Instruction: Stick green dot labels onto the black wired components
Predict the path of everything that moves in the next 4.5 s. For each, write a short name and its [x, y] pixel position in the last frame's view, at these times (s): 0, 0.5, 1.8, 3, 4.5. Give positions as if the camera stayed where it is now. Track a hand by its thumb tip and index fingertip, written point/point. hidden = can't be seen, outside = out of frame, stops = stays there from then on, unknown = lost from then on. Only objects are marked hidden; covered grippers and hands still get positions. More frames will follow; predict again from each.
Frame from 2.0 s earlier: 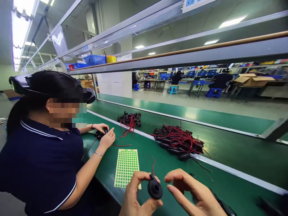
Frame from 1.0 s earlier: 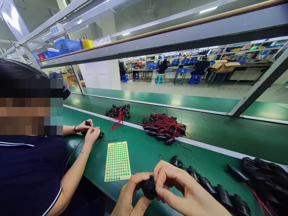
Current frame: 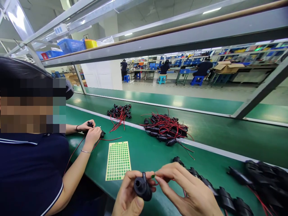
black wired component: [143, 188] [149, 189] [152, 197] [145, 190] [153, 195]
green dot label: [153, 176] [161, 194] hidden hidden [155, 191]
left hand: [140, 199]/[143, 176] [150, 202]/[150, 179] [154, 209]/[154, 185] [139, 191]/[147, 178] [120, 163]/[127, 159]
right hand: [159, 176]/[154, 178] [162, 187]/[166, 200] unknown

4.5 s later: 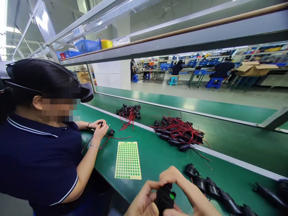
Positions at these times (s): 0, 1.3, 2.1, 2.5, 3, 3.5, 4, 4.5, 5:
black wired component: [165, 199] [169, 161] [172, 161] stops
sheet of green dot labels: [128, 160] [125, 181] [120, 173] [125, 170] [130, 167] [129, 166] [132, 163] [121, 158] [121, 154]
left hand: [134, 162]/[140, 159] [126, 198]/[129, 196] [120, 184]/[122, 183] [125, 176]/[127, 175] [133, 174]/[136, 174] [134, 175]/[137, 175] [110, 121]/[111, 120] [106, 123]/[107, 125] [145, 153]/[145, 150]
right hand: [161, 193]/[160, 183] [134, 199]/[134, 202] [143, 190]/[141, 185] [161, 186]/[163, 195] [140, 184]/[139, 188] [137, 184]/[133, 183] [133, 182]/[129, 181] [169, 143]/[170, 149] [206, 141]/[199, 141]

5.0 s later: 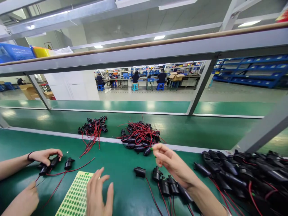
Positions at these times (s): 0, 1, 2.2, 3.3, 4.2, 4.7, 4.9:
green dot label: hidden [194, 142] [134, 191] hidden hidden hidden hidden
green dot label: hidden [192, 131] [129, 169] [120, 203] hidden hidden hidden
left hand: [108, 183]/[109, 178] [160, 134]/[158, 128] outside/[118, 205] outside outside outside outside
right hand: [154, 151]/[152, 150] [195, 139]/[190, 133] [133, 183]/[131, 170] outside/[118, 214] outside outside outside

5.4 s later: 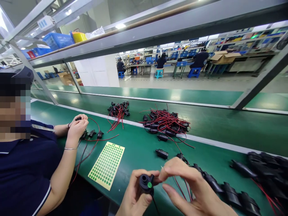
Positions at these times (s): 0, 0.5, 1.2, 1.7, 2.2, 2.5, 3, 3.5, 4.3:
black wired component: [162, 154] [162, 154] [165, 155] [167, 156] [177, 157] [184, 158] [204, 160] stops
black wired component: [146, 185] [148, 192] [151, 189] [167, 165] hidden hidden hidden hidden [185, 153]
black wired component: [162, 137] [162, 137] [162, 137] [162, 137] [162, 137] [163, 141] [144, 161] [149, 172] [152, 182]
green dot label: hidden hidden hidden hidden hidden hidden [161, 157] [162, 163] [167, 182]
left hand: [148, 197]/[150, 175] [154, 210]/[158, 185] [150, 197]/[158, 184] [168, 168]/[167, 163] [184, 168]/[181, 160] [155, 139]/[159, 144] [142, 156]/[148, 151] [144, 171]/[151, 160] [156, 193]/[154, 170]
right hand: [165, 184]/[159, 172] [157, 196]/[145, 196] [155, 167]/[149, 153] [181, 164]/[168, 155] [166, 139]/[165, 134] [159, 139]/[154, 134] [164, 156]/[163, 162] [167, 160]/[168, 165] [165, 176]/[171, 188]

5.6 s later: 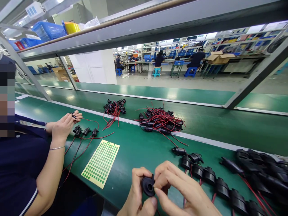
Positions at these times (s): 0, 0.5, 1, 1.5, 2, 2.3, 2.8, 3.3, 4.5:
sheet of green dot labels: [101, 163] [101, 163] [101, 163] [101, 163] [101, 163] [101, 163] [101, 163] [101, 163] [104, 170]
black wired component: [148, 186] [148, 190] [145, 189] [148, 196] [146, 194] [146, 190] [139, 187] [164, 152] [175, 149]
left hand: [153, 198]/[149, 180] [155, 203]/[150, 185] [143, 189]/[148, 182] [148, 198]/[153, 192] [142, 187]/[148, 186] [140, 179]/[148, 184] [133, 178]/[140, 181] [120, 138]/[123, 137] [89, 187]/[93, 193]
right hand: [159, 185]/[164, 199] [153, 189]/[152, 184] [157, 192]/[148, 194] [156, 199]/[146, 202] [155, 189]/[152, 189] [155, 188]/[149, 186] [141, 192]/[136, 184] [158, 154]/[159, 152] [105, 188]/[104, 191]

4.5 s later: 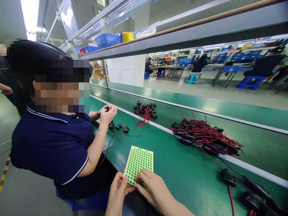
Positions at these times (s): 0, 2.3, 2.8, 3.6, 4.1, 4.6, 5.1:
sheet of green dot labels: [140, 166] [143, 158] [156, 158] stops
black wired component: hidden hidden hidden [196, 180] [206, 199] [191, 199] [199, 192]
green dot label: hidden hidden hidden [221, 190] [227, 209] [221, 199] [216, 190]
green dot label: hidden hidden [213, 95] [217, 159] [212, 171] [216, 174] [223, 174]
left hand: [128, 174]/[128, 181] [120, 114]/[119, 112] [179, 149]/[182, 154] [209, 198]/[197, 177] [218, 215]/[212, 194] [159, 190]/[163, 180] [207, 208]/[197, 182]
right hand: [137, 182]/[137, 185] [189, 135]/[187, 129] [216, 117]/[210, 100] [227, 183]/[219, 164] [224, 198]/[212, 176] [233, 205]/[217, 182] [229, 196]/[226, 177]

